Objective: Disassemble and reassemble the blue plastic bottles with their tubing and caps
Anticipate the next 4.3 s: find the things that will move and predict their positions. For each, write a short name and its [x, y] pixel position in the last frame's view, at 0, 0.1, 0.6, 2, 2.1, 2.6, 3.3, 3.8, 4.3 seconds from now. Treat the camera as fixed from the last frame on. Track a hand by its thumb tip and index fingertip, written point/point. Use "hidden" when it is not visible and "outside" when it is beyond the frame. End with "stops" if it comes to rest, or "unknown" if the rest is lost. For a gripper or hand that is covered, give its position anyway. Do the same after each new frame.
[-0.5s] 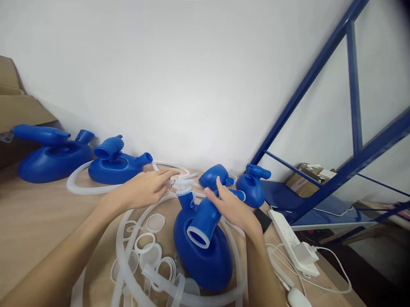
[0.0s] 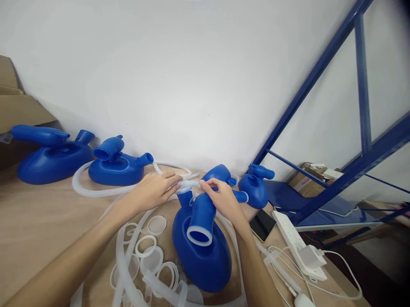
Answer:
blue plastic bottle with white rims: [202, 246] [202, 246] [202, 229] [196, 212] [197, 212] [195, 214] [193, 212] [194, 212] [195, 215]
translucent tube with end cap: [93, 193] [93, 194] [91, 195] [109, 186] [110, 187] [100, 195] [111, 187] [100, 185] [115, 176]
left hand: [179, 184]/[181, 180] [179, 185]/[180, 182] [175, 184]/[181, 179] [190, 183]/[192, 185] [190, 185]/[191, 186] [185, 187]/[178, 188] [182, 188]/[181, 190] [181, 182]/[172, 182] [186, 181]/[182, 189]
right hand: [201, 181]/[203, 186] [204, 189]/[204, 190] [199, 211]/[199, 182] [196, 209]/[191, 181] [195, 209]/[191, 181] [198, 210]/[198, 185] [201, 208]/[195, 187] [202, 209]/[196, 185] [201, 208]/[198, 183]

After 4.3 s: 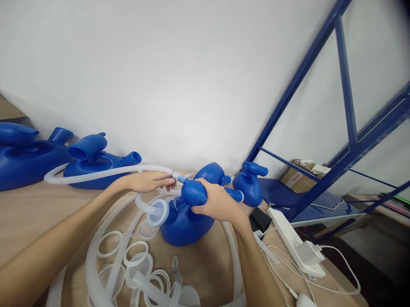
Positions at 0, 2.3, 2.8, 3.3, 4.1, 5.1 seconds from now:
blue plastic bottle with white rims: [186, 217] [188, 215] [188, 218] [201, 216] [190, 220] [196, 232]
translucent tube with end cap: [90, 177] [78, 188] [67, 195] [81, 199] [71, 189] [64, 212]
translucent round cap with tab: [148, 230] [148, 230] [148, 230] [148, 230] [140, 229] [191, 184]
left hand: [176, 180]/[173, 189] [174, 177]/[181, 175] [176, 181]/[180, 179] [142, 237]/[163, 221] [138, 217]/[143, 220] [194, 199]/[197, 185]
right hand: [193, 209]/[190, 182] [208, 212]/[198, 185] [203, 214]/[190, 191] [197, 207]/[196, 169] [192, 193]/[185, 184] [195, 200]/[184, 188]

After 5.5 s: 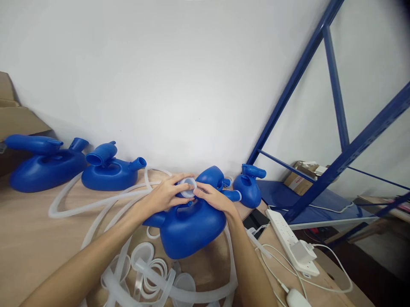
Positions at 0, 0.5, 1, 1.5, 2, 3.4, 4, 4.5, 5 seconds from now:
blue plastic bottle with white rims: [192, 227] [193, 227] [195, 229] [200, 227] [198, 231] [201, 231] [201, 230] [198, 229] [198, 231]
translucent round cap with tab: [188, 187] [190, 189] [194, 192] [198, 190] [200, 191] [202, 193] [202, 193] [197, 189] [200, 188]
left hand: [191, 199]/[194, 190] [193, 196]/[195, 180] [196, 204]/[196, 183] [197, 204]/[196, 180] [197, 205]/[195, 186] [200, 206]/[196, 188] [200, 205]/[197, 183] stops
right hand: [192, 190]/[183, 182] [193, 194]/[183, 185] [197, 197]/[185, 184] [202, 200]/[200, 191] [190, 192]/[194, 181] [205, 209]/[209, 208] [203, 210]/[203, 204] [198, 202]/[206, 194] [198, 204]/[199, 202]

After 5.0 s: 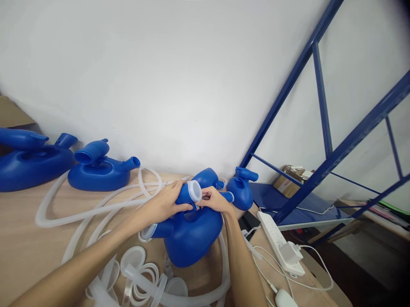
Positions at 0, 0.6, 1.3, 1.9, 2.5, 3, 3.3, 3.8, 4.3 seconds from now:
blue plastic bottle with white rims: [192, 233] [195, 234] [193, 231] [188, 225] [188, 225] [190, 224] [191, 223] stops
translucent round cap with tab: [195, 190] [197, 194] [193, 188] [189, 179] [189, 179] [189, 181] [189, 181] [189, 179] [192, 184]
left hand: [193, 205]/[190, 186] [193, 205]/[189, 189] [193, 202]/[188, 187] [191, 192]/[184, 182] [192, 192]/[185, 184] [190, 193]/[184, 182] [191, 192]/[184, 181] [191, 190]/[184, 181] [194, 194]/[185, 183]
right hand: [193, 206]/[194, 203] [194, 212]/[194, 205] [195, 207]/[196, 203] [195, 198]/[195, 194] [195, 197]/[193, 194] [193, 197]/[190, 197] [194, 197]/[191, 195] [193, 197]/[191, 192] [191, 199]/[191, 201]

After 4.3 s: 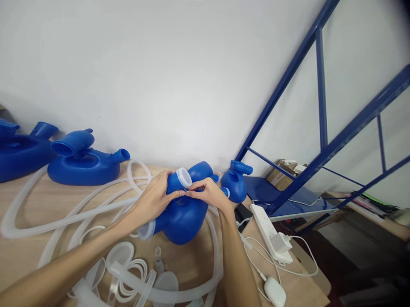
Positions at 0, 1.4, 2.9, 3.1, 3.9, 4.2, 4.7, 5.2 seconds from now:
blue plastic bottle with white rims: [183, 216] [182, 219] hidden hidden [148, 161] stops
translucent tube with end cap: [53, 225] [57, 210] hidden hidden [96, 148] stops
translucent round cap with tab: [184, 177] [185, 187] hidden hidden [153, 150] [157, 150] [151, 150] [151, 150]
blue plastic bottle: [84, 165] [84, 165] [84, 165] [83, 168] [38, 173] [42, 174] [38, 188] [33, 205]
white plastic ring: hidden [137, 227] [137, 227] [137, 227] [137, 227] [137, 227] [137, 227] [148, 220]
left hand: [186, 189]/[177, 177] [179, 200]/[182, 177] [82, 136]/[63, 117] [88, 150]/[72, 137] [34, 148]/[18, 136] [37, 147]/[19, 138] unknown
right hand: [184, 193]/[184, 195] [190, 197]/[186, 187] unknown

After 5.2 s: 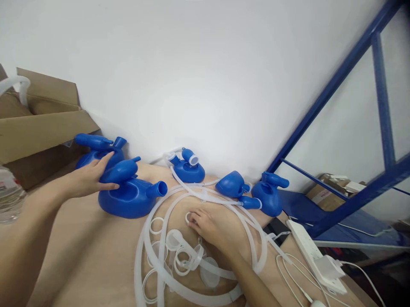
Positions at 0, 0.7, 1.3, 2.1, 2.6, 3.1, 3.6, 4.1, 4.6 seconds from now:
blue plastic bottle: [127, 195] [123, 199] [121, 199] [120, 198] [119, 197] [124, 199] stops
white plastic ring: [191, 218] [165, 189] [162, 191] [161, 191] [163, 189] [164, 191] stops
white plastic ring: [158, 225] [158, 225] [158, 225] [158, 225] [158, 225] [158, 225] [169, 222] [176, 212] [176, 186]
left hand: [117, 176]/[112, 154] [158, 199]/[156, 188] [159, 198]/[155, 190] [153, 199]/[156, 189] [152, 197]/[160, 182] [106, 192]/[117, 163] [121, 184]/[128, 159] [119, 181]/[130, 161] [122, 174]/[134, 160]
right hand: [188, 221]/[187, 222] [163, 196]/[164, 198] [160, 196]/[159, 183] [151, 198]/[154, 172] [153, 205]/[163, 171] [162, 232]/[161, 229] [161, 236]/[173, 230] [170, 218]/[178, 214] [175, 193]/[171, 198]

